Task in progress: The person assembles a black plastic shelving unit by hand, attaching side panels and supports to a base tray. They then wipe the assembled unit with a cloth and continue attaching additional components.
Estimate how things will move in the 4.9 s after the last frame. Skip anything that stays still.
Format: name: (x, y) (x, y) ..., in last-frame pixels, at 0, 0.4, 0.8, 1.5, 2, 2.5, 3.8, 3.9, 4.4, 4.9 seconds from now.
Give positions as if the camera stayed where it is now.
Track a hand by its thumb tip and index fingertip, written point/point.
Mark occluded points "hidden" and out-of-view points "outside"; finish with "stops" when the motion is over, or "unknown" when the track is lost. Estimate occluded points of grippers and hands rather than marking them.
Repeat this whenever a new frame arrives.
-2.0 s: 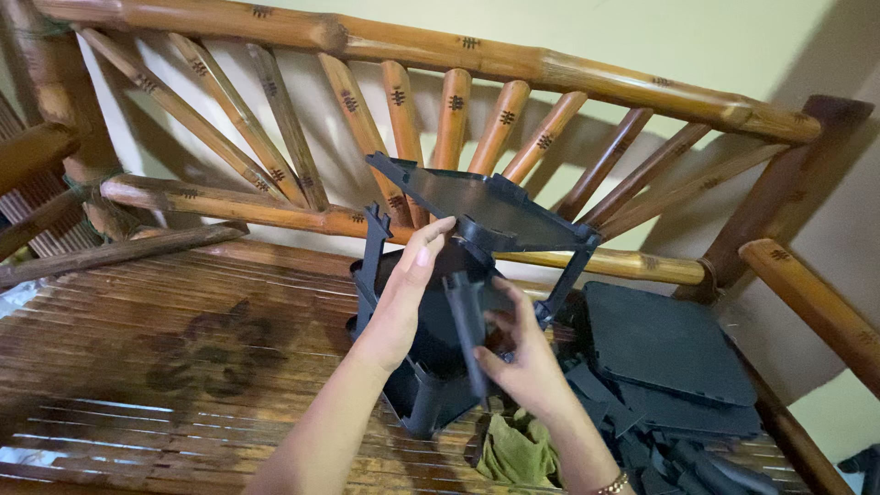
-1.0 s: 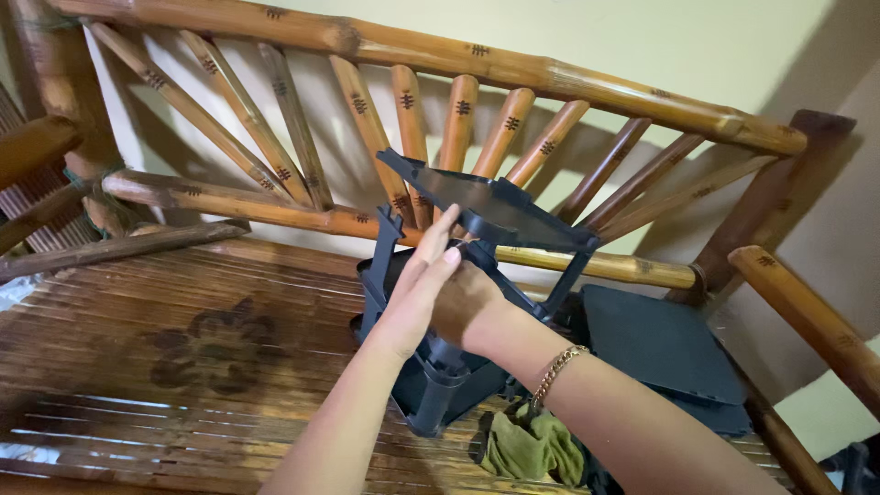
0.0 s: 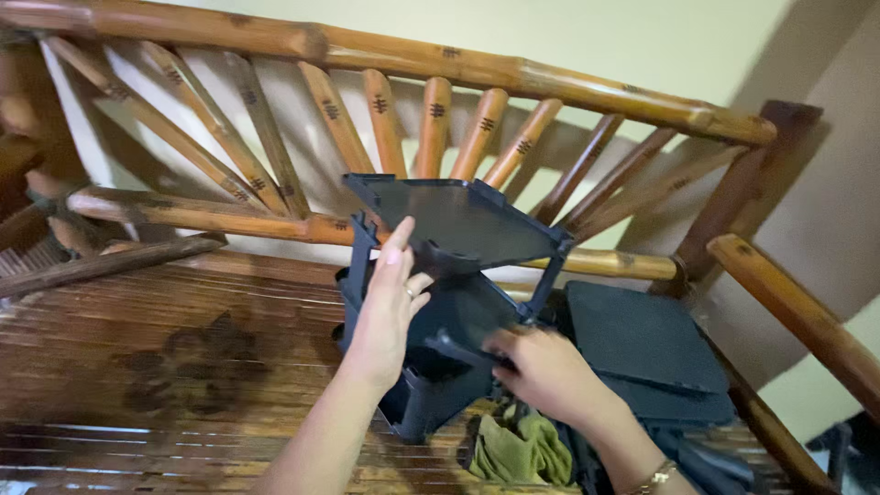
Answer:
black plastic shelf tray: (457, 220) (464, 217) (467, 218) (482, 222) (470, 219) (457, 225) (464, 217) stops
black plastic corner post: (465, 349) (626, 357) (559, 386) hidden hidden hidden hidden hidden hidden hidden
flat black plastic side support: hidden hidden hidden hidden hidden hidden (613, 439) (614, 438) (621, 429) (682, 466)
left hand: (390, 253)/(405, 224) (391, 256)/(406, 226) (405, 256)/(391, 217) (425, 260)/(406, 216) (411, 267)/(396, 226) (403, 266)/(392, 227) (417, 267)/(400, 223) (418, 268)/(399, 227) (420, 263)/(400, 216) (418, 270)/(399, 220)
right hand: (503, 374)/(496, 352) (640, 385)/(634, 357) (570, 410)/(574, 390) (709, 439)/(726, 429) (575, 393)/(576, 372) (529, 399)/(529, 390) (525, 435)/(532, 403) (575, 427)/(576, 418) (598, 410)/(598, 402) (575, 457)/(578, 439)

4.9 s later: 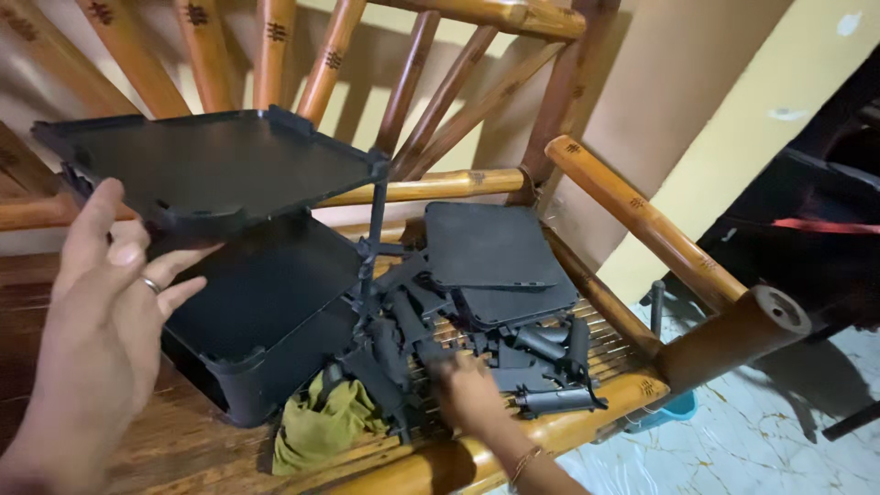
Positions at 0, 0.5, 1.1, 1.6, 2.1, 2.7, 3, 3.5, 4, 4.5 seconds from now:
black plastic corner post: (557, 400) (509, 363) (489, 289) (411, 233) (374, 226) (406, 244) (327, 298) (156, 410) (87, 317) (65, 331)
left hand: (133, 246)/(117, 180) (122, 246)/(113, 184) (139, 237)/(120, 188) (190, 255)/(168, 216) (219, 263)/(187, 212) (225, 261)/(136, 203) (213, 295)/(204, 282) (309, 358)/(321, 390) (112, 330)/(155, 326) (115, 327)/(155, 327)
right hand: (452, 386)/(453, 369) (544, 378)/(539, 363) (504, 292)/(509, 274) (406, 247)/(410, 236) (385, 243)/(388, 236) (422, 226)/(414, 229) (398, 251)/(361, 270) (309, 357)/(280, 346) (285, 307)/(291, 319) (278, 312)/(275, 317)

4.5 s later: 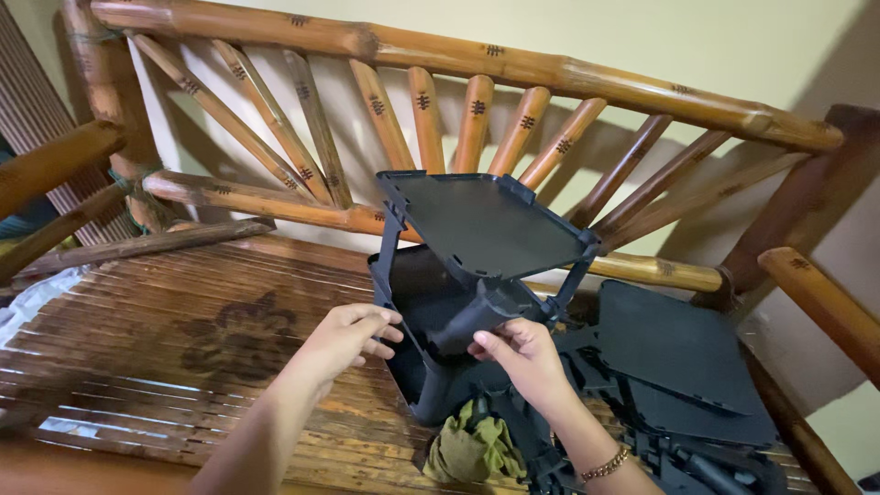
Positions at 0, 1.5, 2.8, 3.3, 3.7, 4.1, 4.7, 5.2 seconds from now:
black plastic shelf tray: (485, 226) (485, 226) (485, 226) (485, 226) (485, 223) (495, 218) (482, 217) (488, 169)
black plastic corner post: (470, 322) (450, 326) (448, 327) (452, 329) (449, 331) (452, 327) (456, 335) (454, 344)
left hand: (384, 314)/(398, 321) (450, 322)/(456, 311) (461, 301)/(464, 282) (463, 304)/(466, 288) (461, 301)/(460, 284) (462, 301)/(462, 290) (472, 305)/(463, 288) (473, 314)/(472, 310)
right hand: (482, 337)/(476, 340) (466, 353)/(473, 336) (470, 347)/(476, 335) (519, 290)/(505, 284) (519, 270)/(504, 272) (546, 258)/(529, 268) (493, 282)/(527, 256) (567, 198)/(581, 150)

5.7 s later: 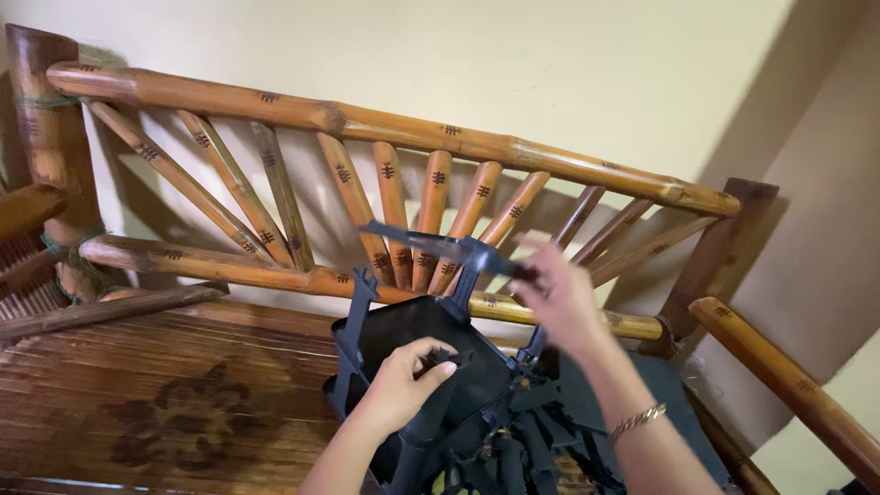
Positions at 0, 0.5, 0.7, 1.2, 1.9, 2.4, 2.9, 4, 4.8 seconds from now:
black plastic shelf tray: (454, 250) (454, 279) (474, 286) stops
black plastic corner post: (435, 401) (430, 394) (427, 391) (435, 382) (430, 380) (443, 375) (442, 372) (448, 380) (448, 391)
green and grey cloth: (447, 487) (447, 487) (447, 487) (453, 481) (438, 416) (427, 438) (421, 437) (426, 449) (478, 456)
left hand: (450, 370)/(448, 357) (446, 368)/(446, 356) (442, 363)/(445, 350) (422, 360)/(418, 347) (405, 374)/(428, 358) (403, 379)/(430, 363) (400, 385)/(428, 361) (406, 390)/(433, 363) (410, 385)/(439, 360)
right hand: (507, 286)/(512, 248) (472, 342)/(466, 310) (509, 358)/(512, 346) (471, 460)/(467, 454) (456, 388)/(462, 348) (433, 407)/(434, 397) (424, 407)/(429, 397) (433, 408)/(437, 402) (507, 388)/(517, 392)

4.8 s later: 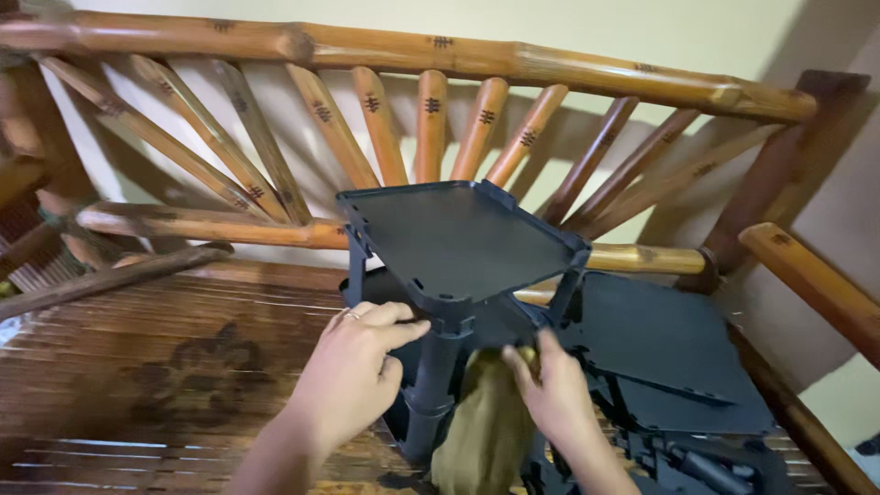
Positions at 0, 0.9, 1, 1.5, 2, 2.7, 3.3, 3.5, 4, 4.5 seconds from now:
black plastic corner post: (436, 364) (429, 363) (437, 336) (435, 346) (433, 357) (436, 355) (449, 334) (445, 348) hidden hidden
green and grey cloth: (484, 426) (395, 426) (398, 422) (414, 409) (448, 428) (426, 431) (409, 406) (423, 422) (437, 391) (452, 388)
left hand: (386, 362)/(422, 331) (384, 361)/(405, 336) (382, 359)/(406, 318) (389, 352)/(400, 302) (391, 344)/(393, 294) (406, 364)/(424, 316) (404, 359)/(421, 324) (402, 363)/(425, 325) (403, 363)/(420, 325) (411, 369)/(431, 326)
right hand: (514, 352)/(527, 355) (440, 358)/(444, 339) (442, 373)/(440, 346) (432, 379)/(418, 349) (479, 417)/(478, 385) (419, 408)/(415, 374) (437, 354)/(436, 335) (428, 387)/(424, 367) (475, 345)/(469, 322) (453, 348)/(453, 330)

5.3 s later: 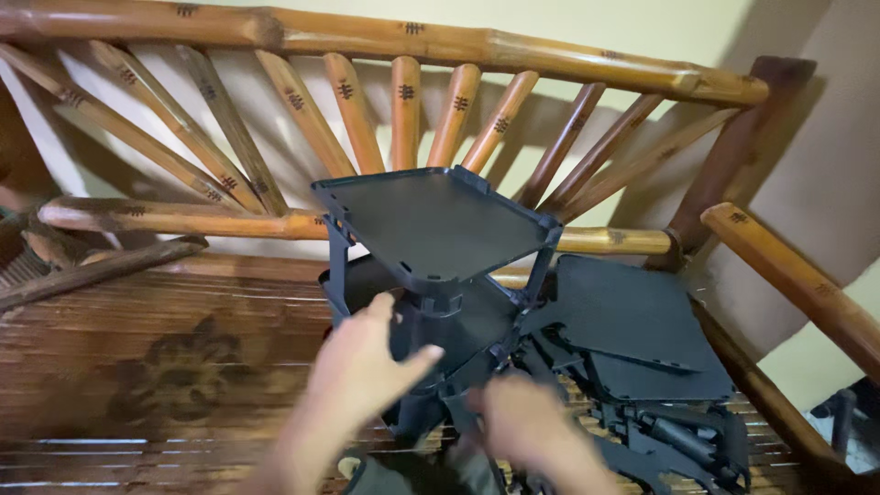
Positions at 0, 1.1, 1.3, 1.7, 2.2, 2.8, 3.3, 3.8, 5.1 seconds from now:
black plastic shelf tray: (433, 224) (439, 227) (438, 228) (442, 229) (436, 218) (448, 222) (447, 224) (440, 225) (415, 226)
partly assembled black shelving unit: (447, 337) (433, 341) (433, 342) (437, 344) (442, 333) (433, 338) (430, 339) (428, 343) (405, 356)
black plastic corner post: (429, 330) (396, 322) (396, 324) (393, 325) (391, 314) (385, 316) stops
left hand: (431, 356)/(396, 301) (410, 337)/(379, 279) (410, 337)/(377, 279) (404, 338)/(375, 277) (406, 324)/(369, 280) (399, 317)/(377, 275) (401, 320)/(382, 264) (400, 321)/(386, 263) (394, 325)/(391, 278)
right hand: (480, 426)/(490, 419) (469, 284)/(450, 268) (465, 286)/(447, 270) (464, 290)/(448, 276) (507, 276)/(530, 216) (461, 287)/(447, 279) (463, 287)/(451, 279) (460, 284)/(448, 280) (400, 300)/(391, 283)

